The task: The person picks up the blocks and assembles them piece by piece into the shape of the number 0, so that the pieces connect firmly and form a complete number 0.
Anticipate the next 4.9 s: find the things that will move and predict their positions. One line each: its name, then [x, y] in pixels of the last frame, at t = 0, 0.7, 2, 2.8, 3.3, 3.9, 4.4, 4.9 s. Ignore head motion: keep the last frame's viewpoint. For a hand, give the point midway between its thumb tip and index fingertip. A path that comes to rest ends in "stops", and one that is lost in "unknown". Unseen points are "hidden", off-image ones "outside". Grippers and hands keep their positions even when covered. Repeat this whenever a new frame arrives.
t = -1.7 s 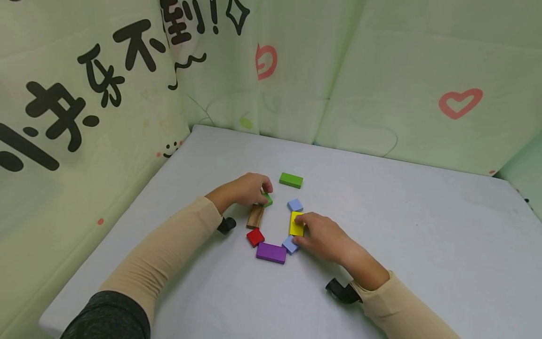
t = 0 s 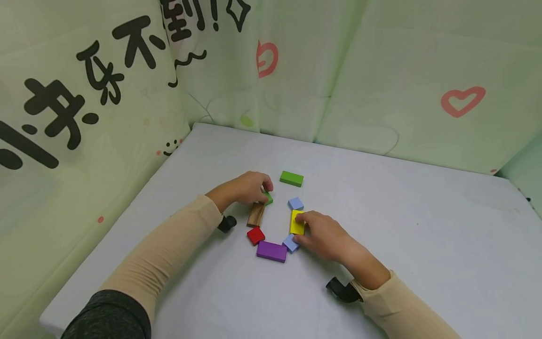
left hand: [277, 197] [277, 196] [278, 194] [278, 195] [279, 190] [293, 177] [299, 176] [302, 174]

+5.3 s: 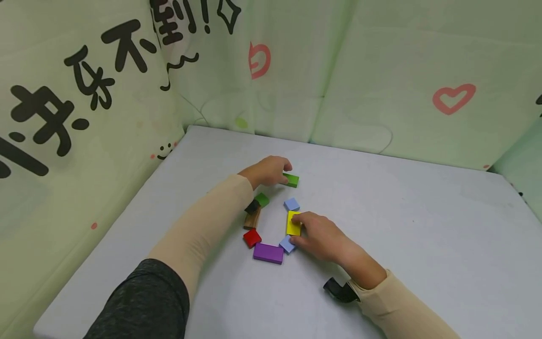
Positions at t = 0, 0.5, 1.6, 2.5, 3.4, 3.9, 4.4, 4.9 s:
long green rectangular block: [289, 180] [289, 180] [288, 182] [285, 184] [282, 191] stops
left hand: [297, 176] [295, 179] [294, 180] [291, 182] [288, 190] [286, 192] stops

